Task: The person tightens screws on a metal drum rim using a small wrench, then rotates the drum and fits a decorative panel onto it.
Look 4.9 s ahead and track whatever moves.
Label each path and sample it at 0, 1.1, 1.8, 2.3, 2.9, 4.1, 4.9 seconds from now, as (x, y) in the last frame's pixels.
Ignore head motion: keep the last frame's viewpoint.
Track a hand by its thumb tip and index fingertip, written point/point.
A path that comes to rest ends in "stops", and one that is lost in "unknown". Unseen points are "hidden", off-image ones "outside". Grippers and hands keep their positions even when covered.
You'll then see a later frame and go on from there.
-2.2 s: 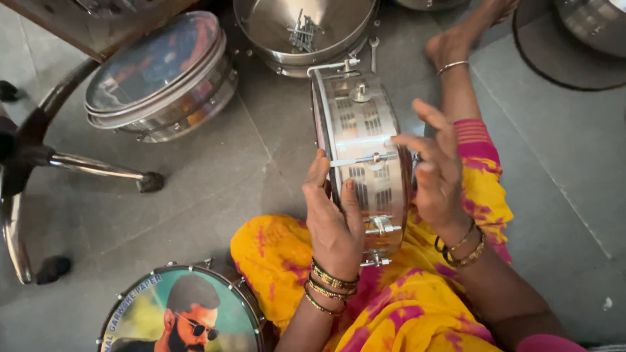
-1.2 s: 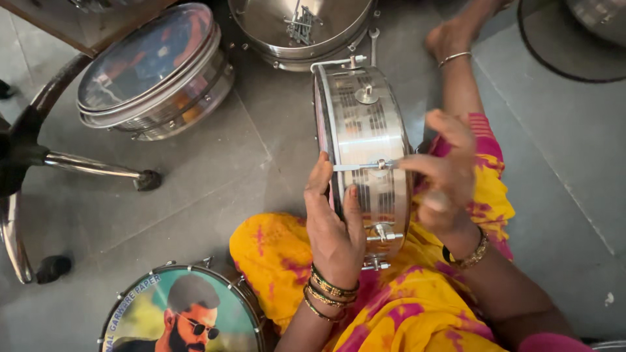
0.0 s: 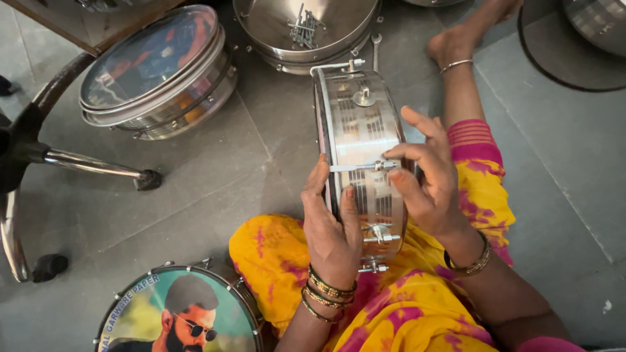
steel drum with tiger-print head: (362, 166) (357, 170) (356, 168) (356, 166) (356, 166) (357, 168) (347, 165)
left hand: (347, 191)/(324, 166) (346, 191)/(319, 170) (345, 193)/(318, 172) (345, 193)/(319, 170) (346, 194)/(320, 171) (346, 193)/(320, 172) (304, 192)/(281, 174)
right hand: (392, 170)/(393, 156) (388, 174)/(392, 155) (384, 180)/(390, 154) (382, 174)/(389, 159) (384, 168)/(387, 157) (384, 171)/(385, 161) (431, 149)/(431, 140)

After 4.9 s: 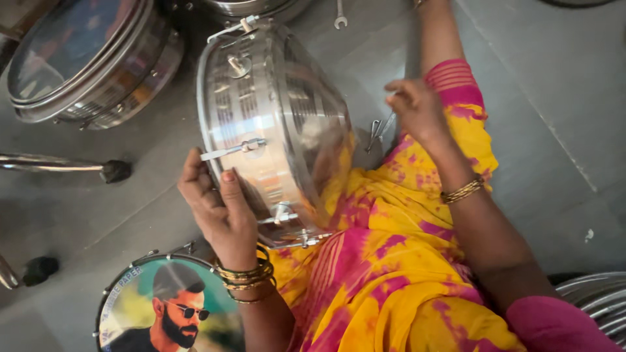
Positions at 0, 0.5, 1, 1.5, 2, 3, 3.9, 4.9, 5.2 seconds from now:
steel drum with tiger-print head: (274, 135) (256, 133) (234, 152) (248, 136) (271, 149) (342, 163) (269, 137) (270, 141) (260, 149)
left hand: (225, 172)/(197, 155) (189, 162)/(171, 138) (141, 180)/(152, 164) (174, 160)/(157, 138) (240, 177)/(198, 152) (409, 272)/(400, 226) (257, 199)/(215, 178) (211, 170)/(176, 149) (212, 173)/(170, 155)
right hand: (388, 100)/(388, 90) (406, 197)/(412, 201) (409, 205)/(412, 207) (404, 194)/(405, 195) (335, 116)/(327, 121) (330, 123)/(327, 129) (319, 106)/(316, 113) (362, 159)/(359, 155) (390, 151)/(380, 140)

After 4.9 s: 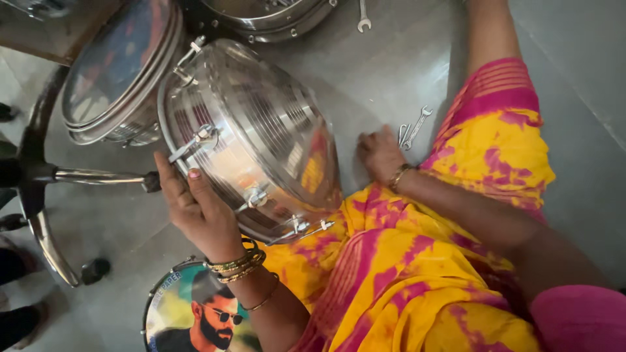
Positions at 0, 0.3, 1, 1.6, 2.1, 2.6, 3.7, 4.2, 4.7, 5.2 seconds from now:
steel drum with tiger-print head: (249, 142) (235, 150) (220, 164) (251, 147) (279, 132) (269, 156) (232, 171) (244, 166) (277, 144) (295, 138)
metal hook bolt: (402, 135) hidden hidden (379, 103) (384, 106) (379, 114) hidden hidden hidden (396, 93)
left hand: (190, 172)/(157, 153) (189, 175)/(149, 159) (220, 182)/(169, 162) (228, 132)/(176, 97) (208, 77)/(203, 91) (210, 120)/(170, 109) (234, 189)/(189, 165) (238, 180)/(198, 151) (254, 169)/(227, 141) (268, 171)/(242, 145)
right hand: (363, 156)/(361, 152) (392, 147)/(382, 136) (373, 107)/(380, 100) (375, 112)/(386, 95) (381, 117)/(389, 94) (376, 120)/(377, 113) (304, 131)/(297, 114) (360, 110)/(360, 102) (395, 111)/(386, 102) (395, 93)/(392, 86)

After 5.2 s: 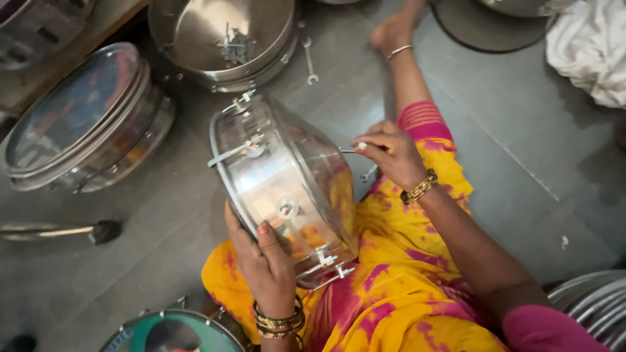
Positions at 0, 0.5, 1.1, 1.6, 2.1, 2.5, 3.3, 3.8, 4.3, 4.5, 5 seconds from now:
steel drum with tiger-print head: (284, 191) (279, 196) (266, 210) (255, 194) (244, 197) (258, 187) (277, 180) (282, 183) (274, 190) (270, 190) (272, 185)
metal hook bolt: (362, 147) (322, 149) hidden hidden (242, 232) (264, 216) (253, 216) (274, 210) (274, 215) (272, 217) (281, 218)
small metal nut: hidden hidden hidden hidden hidden hidden hidden (358, 132) (315, 196) (309, 200) (315, 202)
left hand: (261, 223)/(232, 199) (261, 223)/(228, 196) (272, 234)/(224, 207) (277, 238)/(239, 212) (270, 238)/(219, 216) (260, 239)/(215, 217) (249, 235)/(207, 220) (268, 233)/(219, 212) (267, 241)/(224, 215) (266, 240)/(225, 216) (270, 243)/(231, 219)
right hand: (361, 147)/(358, 141) (323, 166)/(304, 135) (226, 233)/(191, 212) (266, 231)/(216, 227) (259, 235)/(227, 217) (322, 144)/(310, 114) (349, 163)/(346, 160) (365, 136)/(358, 127) (322, 197)/(312, 188) (315, 203)/(307, 192) (316, 203)/(307, 194)

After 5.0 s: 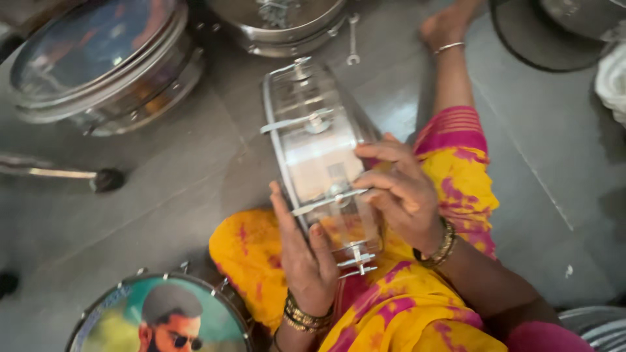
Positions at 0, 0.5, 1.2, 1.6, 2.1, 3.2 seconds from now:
metal hook bolt: (327, 201) (327, 205) (325, 203) (324, 201) (329, 197) (340, 192)
small metal nut: (366, 191) (364, 191) (364, 191) (361, 189) (366, 185) (378, 178)
left hand: (312, 226)/(275, 195) (317, 227)/(276, 198) (318, 223)/(278, 195) (318, 222)/(277, 194) (316, 221)/(279, 190) (327, 218)/(288, 186)
right hand: (365, 192)/(359, 182) (365, 193)/(366, 185) (358, 198)/(363, 182) (354, 199)/(362, 181) (361, 192)/(368, 176) (372, 178)/(372, 167)

